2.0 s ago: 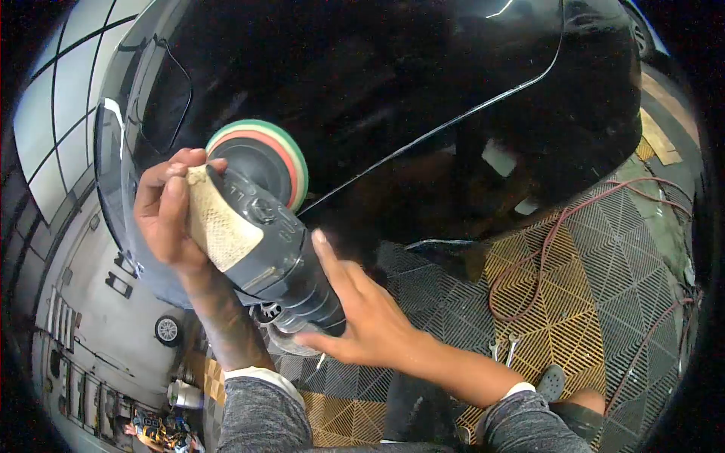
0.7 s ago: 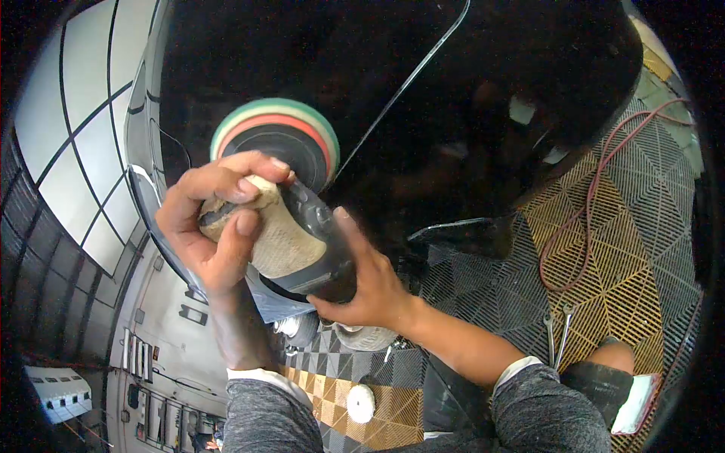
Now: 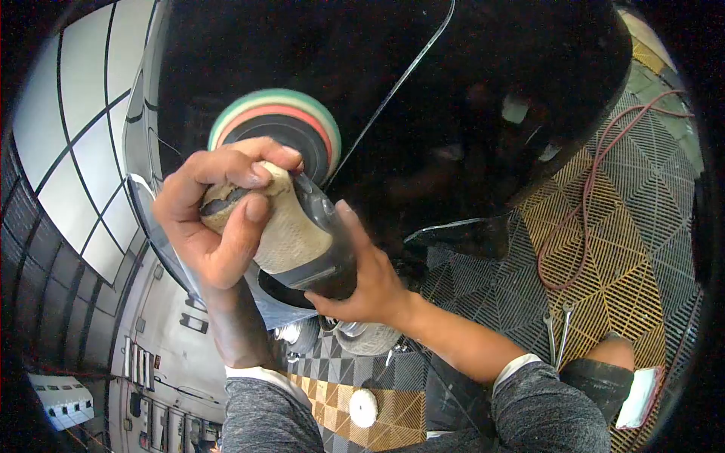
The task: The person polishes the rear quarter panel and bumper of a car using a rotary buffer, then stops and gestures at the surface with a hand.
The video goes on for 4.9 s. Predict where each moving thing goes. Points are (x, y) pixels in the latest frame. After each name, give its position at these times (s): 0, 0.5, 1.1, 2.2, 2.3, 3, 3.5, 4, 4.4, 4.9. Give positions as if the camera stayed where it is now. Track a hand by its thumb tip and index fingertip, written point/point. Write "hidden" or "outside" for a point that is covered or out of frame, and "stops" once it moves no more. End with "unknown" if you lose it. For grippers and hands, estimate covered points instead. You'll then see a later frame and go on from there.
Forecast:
dark grey rotary buffer with green foam pad: (292, 215) (301, 201) (300, 191) (270, 215) (264, 219) (272, 213) (284, 199) (278, 225) (271, 236) (287, 215)
left hand: (262, 200)/(256, 173) (254, 180)/(261, 144) (251, 132)/(257, 103) (211, 176)/(217, 155) (197, 185)/(204, 160) (209, 198)/(212, 173) (208, 173)/(220, 135) (227, 226)/(226, 204) (219, 243)/(221, 221) (203, 183)/(216, 149)
right hand: (313, 297)/(347, 203) (315, 290)/(356, 193) (313, 289)/(364, 180) (310, 304)/(332, 199) (309, 305)/(329, 202) (313, 298)/(332, 200) (320, 287)/(350, 182) (311, 303)/(330, 218) (312, 309)/(320, 227) (326, 298)/(345, 189)

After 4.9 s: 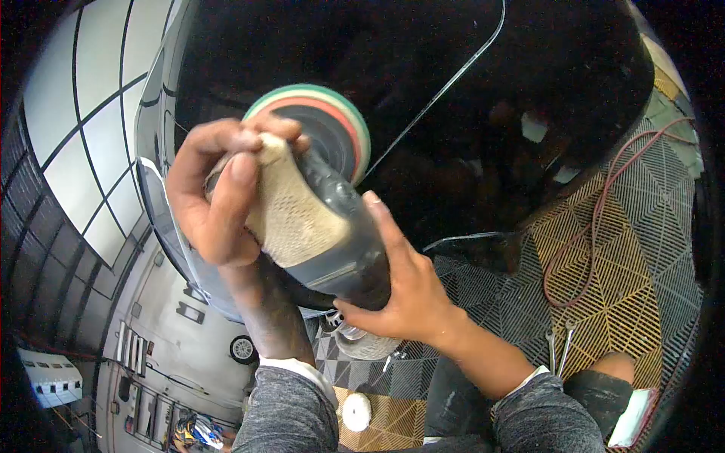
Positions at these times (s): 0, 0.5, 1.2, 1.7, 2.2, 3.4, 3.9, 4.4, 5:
dark grey rotary buffer with green foam pad: (319, 213) (282, 250) (271, 272) (373, 261) (571, 134) (507, 230) (553, 140) (379, 206) (418, 187)
left hand: (232, 169)/(250, 133) (216, 242)/(220, 220) (205, 248)/(206, 239) (261, 233)/(262, 222) (516, 288)/(451, 214) (511, 332)/(524, 262) (577, 274)/(566, 196) (248, 176)/(224, 134) (254, 115)/(246, 96)
right hand: (346, 303)/(379, 191) (324, 321)/(331, 235) (354, 357)/(357, 264) (487, 345)/(491, 313) (571, 318)/(588, 276) (565, 369)/(576, 350) (568, 336)/(579, 311) (493, 313)/(502, 289) (536, 313)/(541, 288)

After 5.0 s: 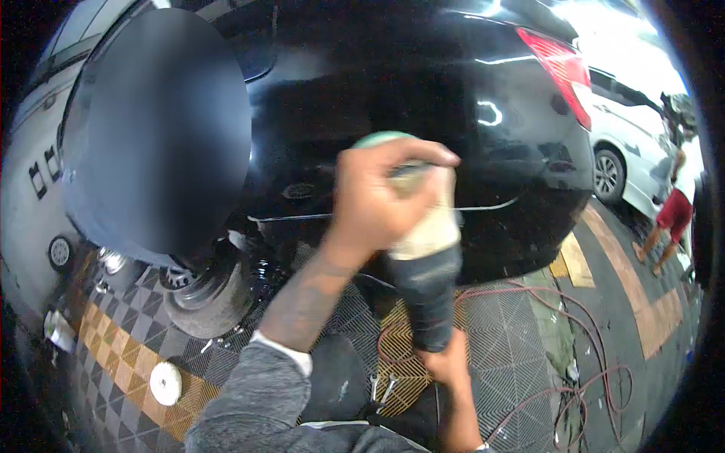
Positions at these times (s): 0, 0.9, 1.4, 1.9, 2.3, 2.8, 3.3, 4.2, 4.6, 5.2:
dark grey rotary buffer with green foam pad: (421, 249) (234, 234) (279, 234) (406, 222) (248, 224) (350, 190) (417, 195) (398, 218) (434, 217) (401, 226)
left hand: (441, 176)/(445, 160) (163, 181)/(173, 167) (216, 151)/(231, 136) (396, 118)/(397, 114) (190, 145)/(203, 134) (325, 80)/(333, 70) (446, 89)/(451, 81) (418, 132)/(427, 122) (498, 159)/(507, 153) (398, 140)/(405, 133)
right hand: (417, 348)/(423, 334) (313, 326)/(328, 266) (356, 348)/(365, 275) (428, 349)/(456, 284) (324, 334)/(335, 260) (387, 330)/(416, 253) (410, 330)/(452, 261) (388, 345)/(423, 279) (371, 343)/(416, 286) (388, 348)/(419, 281)

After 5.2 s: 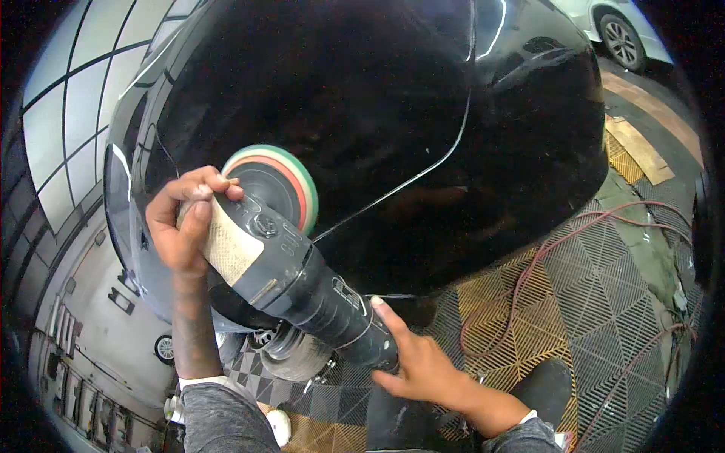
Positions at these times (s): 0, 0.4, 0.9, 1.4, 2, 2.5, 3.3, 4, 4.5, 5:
dark grey rotary buffer with green foam pad: (283, 263) (288, 263) (282, 281) (331, 253) (279, 287) (226, 308) (386, 213) (436, 298) (547, 411) (541, 432)
left hand: (203, 205)/(207, 193) (208, 226)/(208, 209) (205, 246)/(204, 233) (228, 171)/(232, 152) (180, 246)/(192, 231) (167, 287)/(172, 269) (206, 226)/(182, 197) (432, 409)/(447, 347) (489, 432)/(511, 398) (489, 441)/(511, 406)
right hand: (375, 376)/(383, 297) (397, 356)/(395, 282) (389, 371)/(384, 298) (419, 368)/(438, 292) (372, 378)/(387, 313) (328, 379)/(306, 316) (429, 357)/(461, 278) (417, 429)/(450, 373) outside outside/(551, 445)

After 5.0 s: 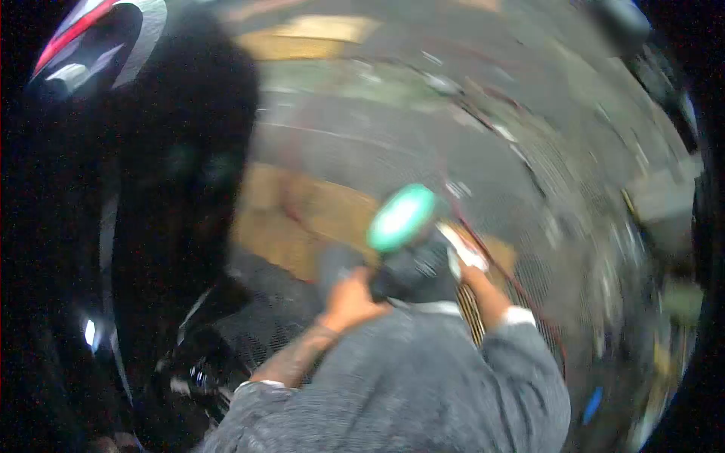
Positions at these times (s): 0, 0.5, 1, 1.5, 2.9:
left hand: (387, 306)/(368, 273) (396, 300)/(386, 264) (404, 309)/(391, 272) (404, 309)/(386, 267) (407, 303)/(408, 268)
right hand: (455, 282)/(454, 251) (453, 239)/(459, 212) (461, 222)/(471, 203) (489, 188)/(494, 180) (104, 194)/(85, 147)

